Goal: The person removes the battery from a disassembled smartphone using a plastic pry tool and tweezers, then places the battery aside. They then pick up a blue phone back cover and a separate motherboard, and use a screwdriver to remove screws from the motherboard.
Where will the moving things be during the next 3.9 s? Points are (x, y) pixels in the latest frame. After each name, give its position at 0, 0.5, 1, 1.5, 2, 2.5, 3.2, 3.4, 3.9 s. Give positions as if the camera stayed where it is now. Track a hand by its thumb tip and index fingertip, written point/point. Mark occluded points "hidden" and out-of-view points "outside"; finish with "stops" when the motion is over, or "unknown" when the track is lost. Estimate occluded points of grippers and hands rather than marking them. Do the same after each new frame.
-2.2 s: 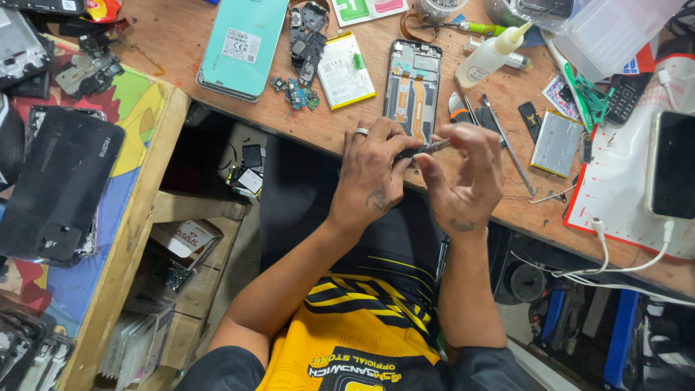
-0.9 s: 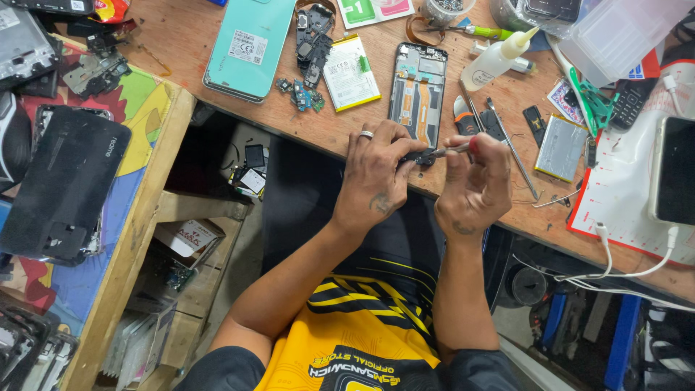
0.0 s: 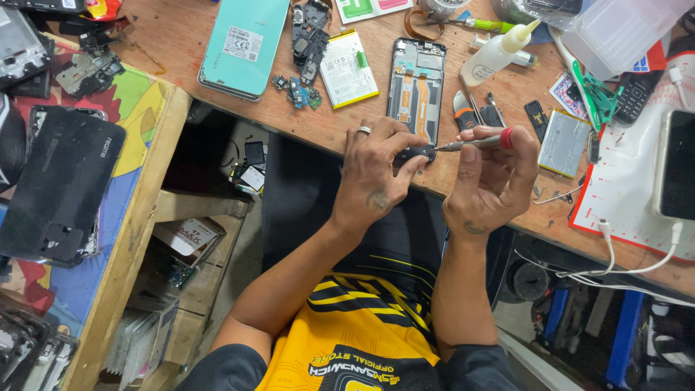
precision screwdriver with red cap: (474, 143) (498, 148) (491, 157) (457, 150) (447, 151) (440, 148) stops
left hand: (424, 163)/(424, 145) (433, 65)/(433, 60) (438, 3)/outside (407, 166)/(419, 133) (400, 166)/(408, 148) stops
right hand: (465, 134)/(521, 114) (497, 148)/(560, 139) (479, 164)/(535, 149) (447, 158)/(492, 138) (438, 155)/(478, 135) (422, 148)/(454, 128) (429, 155)/(454, 136) (429, 153)/(455, 137) (426, 158)/(460, 134)

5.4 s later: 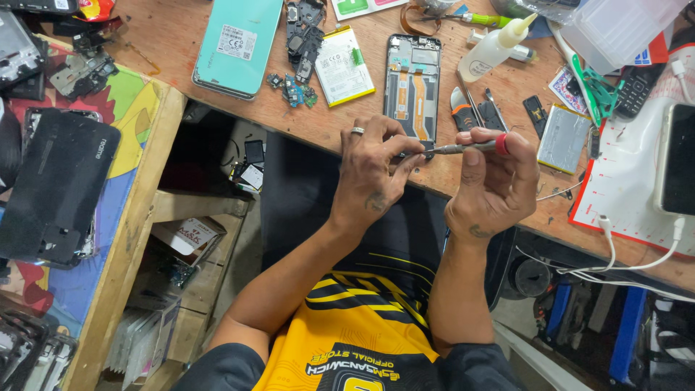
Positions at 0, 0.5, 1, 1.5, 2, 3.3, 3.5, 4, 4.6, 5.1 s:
precision screwdriver with red cap: (467, 148) (489, 149) (490, 135) (456, 138) (437, 139) (427, 141) (430, 136) (423, 144) (424, 145) (431, 140)
right hand: (469, 151)/(506, 137) (487, 152)/(526, 140) (465, 144)/(526, 124) (430, 150)/(495, 123) (412, 151)/(467, 117) (407, 150)/(444, 121) (419, 146)/(447, 118) (411, 155)/(438, 132) (415, 149)/(437, 129) (414, 149)/(450, 123)

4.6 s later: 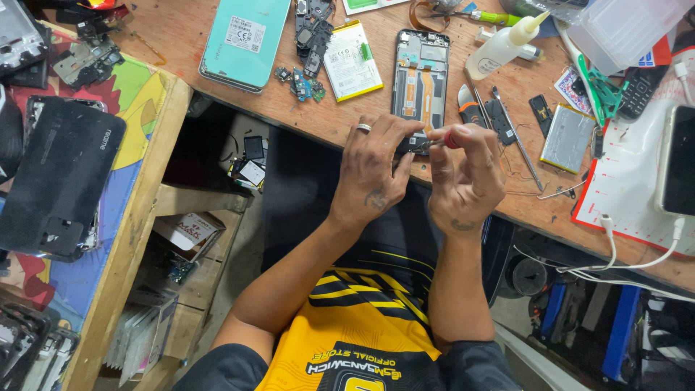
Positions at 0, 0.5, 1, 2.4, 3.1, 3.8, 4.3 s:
precision screwdriver with red cap: (438, 142) (445, 138) (464, 137) (503, 144) (438, 129) (420, 132) (411, 135)
right hand: (429, 146)/(452, 126) (427, 147)/(465, 121) (449, 141)/(499, 120) (477, 149)/(541, 129) (414, 141)/(471, 111) (396, 139)/(434, 112) (400, 146)/(426, 121)

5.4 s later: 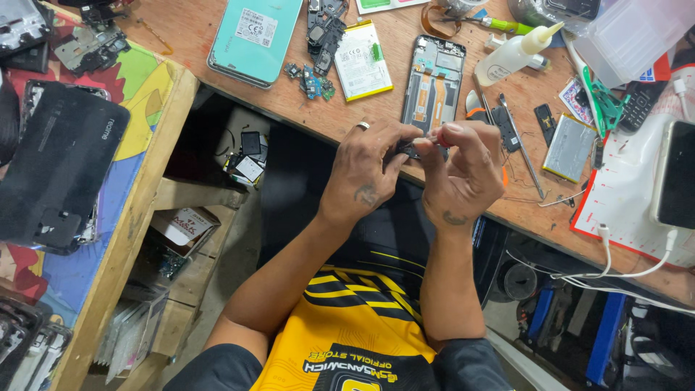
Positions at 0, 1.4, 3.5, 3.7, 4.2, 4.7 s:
precision screwdriver with red cap: (428, 140) (445, 137) (517, 149) (518, 145) (456, 131) (444, 123)
left hand: (407, 157)/(418, 130) (405, 162)/(420, 110) outside (441, 31)/(455, 8) (421, 164)/(413, 126) (421, 163)/(409, 126)
right hand: (418, 141)/(447, 117) (448, 140)/(483, 116) (507, 153)/(569, 140) (506, 149)/(570, 136) (447, 137)/(500, 114) (431, 127)/(473, 101)

